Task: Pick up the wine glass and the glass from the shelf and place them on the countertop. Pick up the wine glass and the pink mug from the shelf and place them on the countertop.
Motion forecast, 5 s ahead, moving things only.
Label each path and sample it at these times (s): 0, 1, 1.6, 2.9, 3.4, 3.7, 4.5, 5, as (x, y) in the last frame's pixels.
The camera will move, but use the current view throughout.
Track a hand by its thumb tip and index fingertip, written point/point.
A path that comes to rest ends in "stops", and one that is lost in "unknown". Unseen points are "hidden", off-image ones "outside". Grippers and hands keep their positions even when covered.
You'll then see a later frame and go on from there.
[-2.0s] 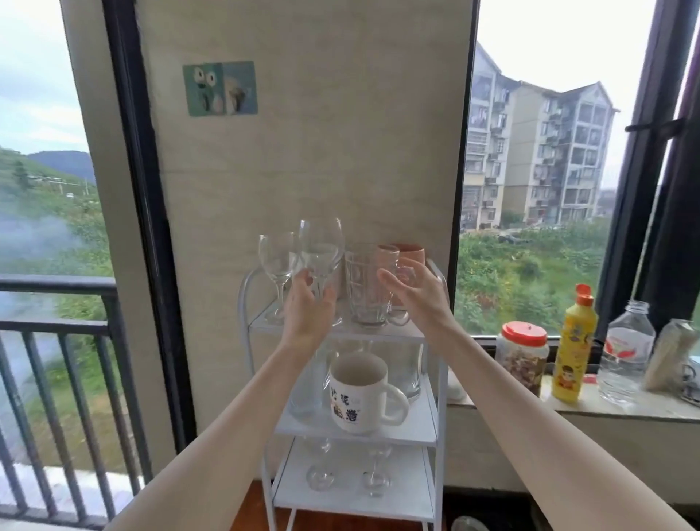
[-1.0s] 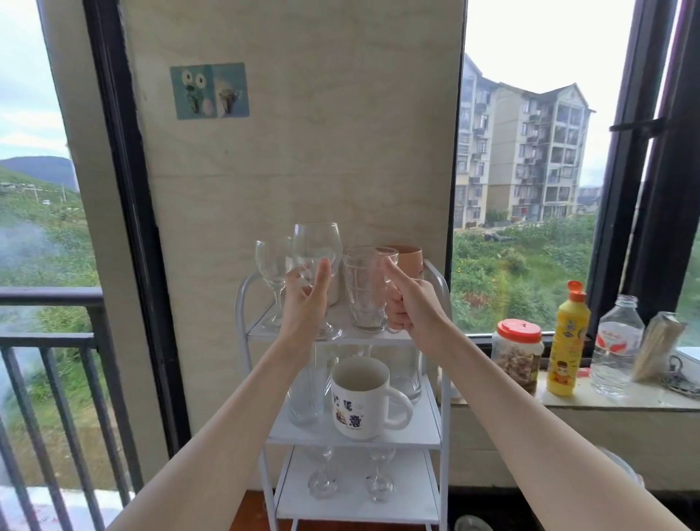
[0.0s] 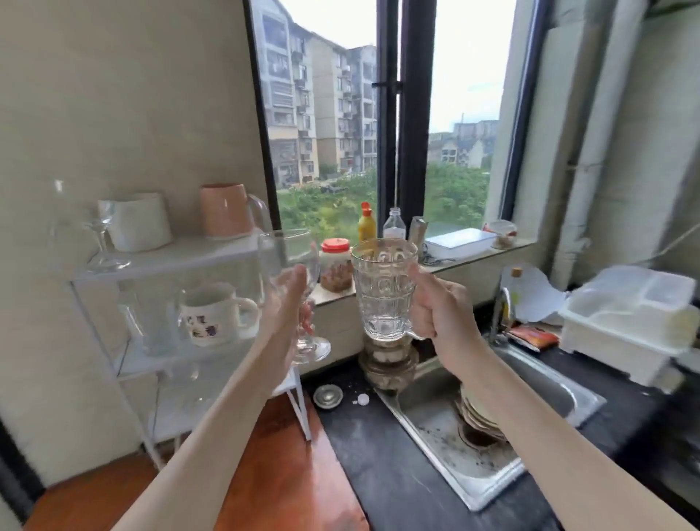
large wine glass: (293, 287) outside outside outside outside outside outside hidden
checker-patterned glass mug: (384, 289) outside outside outside outside outside outside hidden
left hand: (308, 274)/(305, 264) outside outside outside outside outside outside outside

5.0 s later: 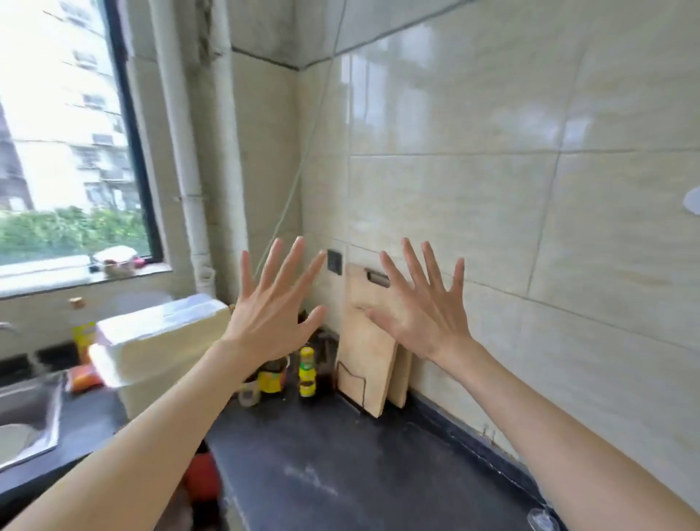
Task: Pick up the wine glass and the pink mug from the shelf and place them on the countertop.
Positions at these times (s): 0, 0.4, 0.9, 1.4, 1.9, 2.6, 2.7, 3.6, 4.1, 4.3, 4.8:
left hand: (326, 305)/(323, 248) outside unknown
right hand: (366, 307)/(384, 247) outside unknown

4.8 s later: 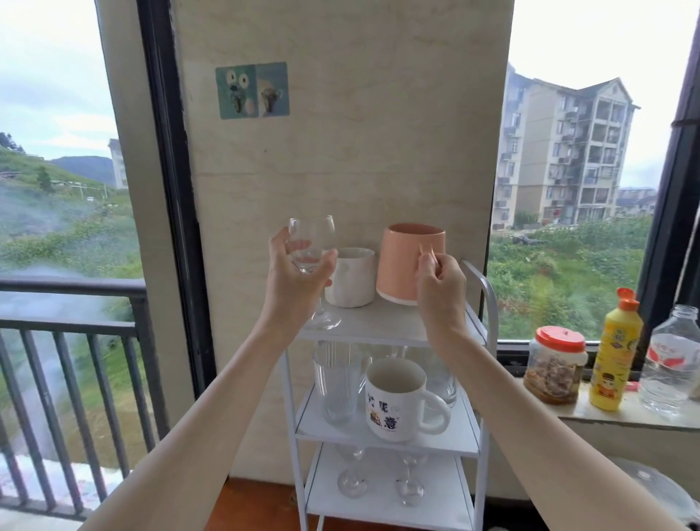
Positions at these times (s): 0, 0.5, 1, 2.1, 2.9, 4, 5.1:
small wine glass: (315, 261) (503, 422) hidden hidden hidden hidden hidden
pink mug: (411, 264) outside hidden hidden hidden hidden hidden
left hand: (333, 251)/(299, 223) (564, 427)/(478, 341) unknown
right hand: (429, 253)/(416, 261) outside unknown

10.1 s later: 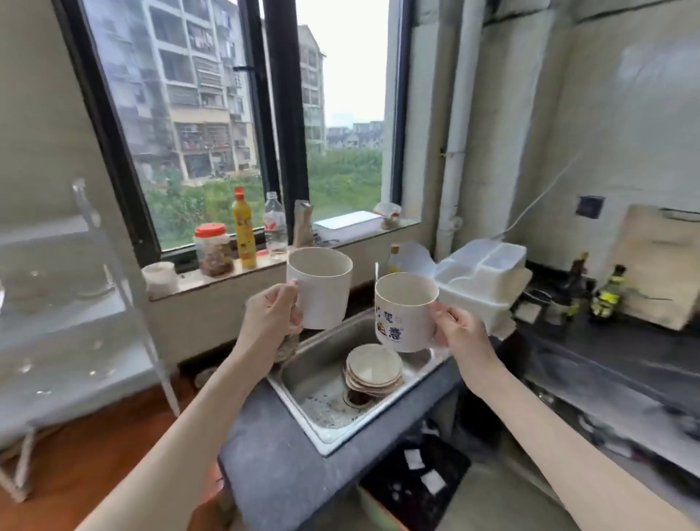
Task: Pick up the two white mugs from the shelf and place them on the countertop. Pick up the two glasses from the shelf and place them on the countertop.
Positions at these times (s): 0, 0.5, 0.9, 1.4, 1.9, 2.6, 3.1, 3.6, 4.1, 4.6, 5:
plain white mug: (319, 287) outside outside outside outside outside outside outside outside hidden hidden
white mug with printed characters: (406, 311) outside outside outside outside outside outside outside outside hidden hidden
left hand: (293, 282)/(295, 313) (685, 316)/outside outside outside outside outside outside outside outside outside outside
right hand: (430, 304)/(426, 316) outside outside outside outside outside outside outside outside outside outside

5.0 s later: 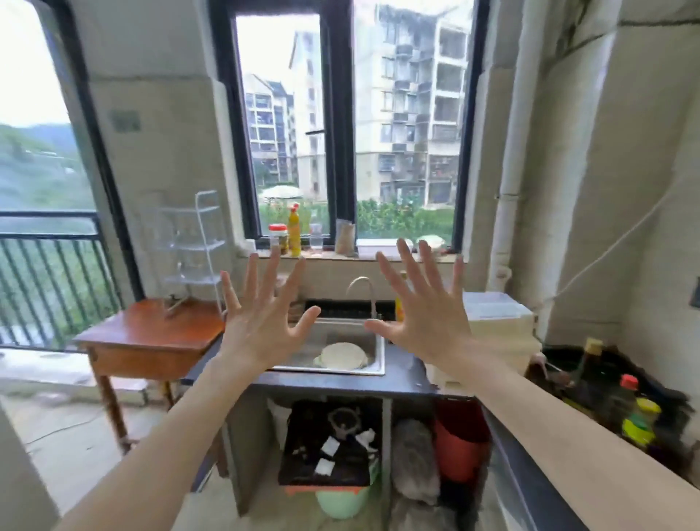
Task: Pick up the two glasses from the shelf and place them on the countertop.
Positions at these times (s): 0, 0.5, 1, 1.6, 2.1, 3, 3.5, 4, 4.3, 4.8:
ribbed glass mug: hidden (168, 232) (168, 232) (168, 232) (168, 232) (169, 233) (157, 233) (145, 240) (175, 249) (235, 297)
smooth tall glass mug: hidden hidden hidden (206, 231) (206, 231) (212, 234) (197, 232) (180, 244) (194, 256) (219, 328)
left hand: (318, 308)/(299, 251) (121, 300)/(95, 263) (119, 258)/(106, 231) (121, 249)/(114, 230) (154, 242)/(147, 229) (176, 230)/(164, 226) (164, 231)/(154, 226) (148, 237)/(145, 231) (174, 247)/(178, 238) (222, 298)/(241, 278)
right hand: (362, 323)/(381, 249) (167, 295)/(178, 240) (150, 254)/(158, 217) (141, 246)/(151, 222) (175, 238)/(193, 226) (204, 229)/(222, 230) (187, 233)/(205, 231) (172, 241)/(186, 241) (184, 251)/(205, 252) (202, 315)/(237, 323)

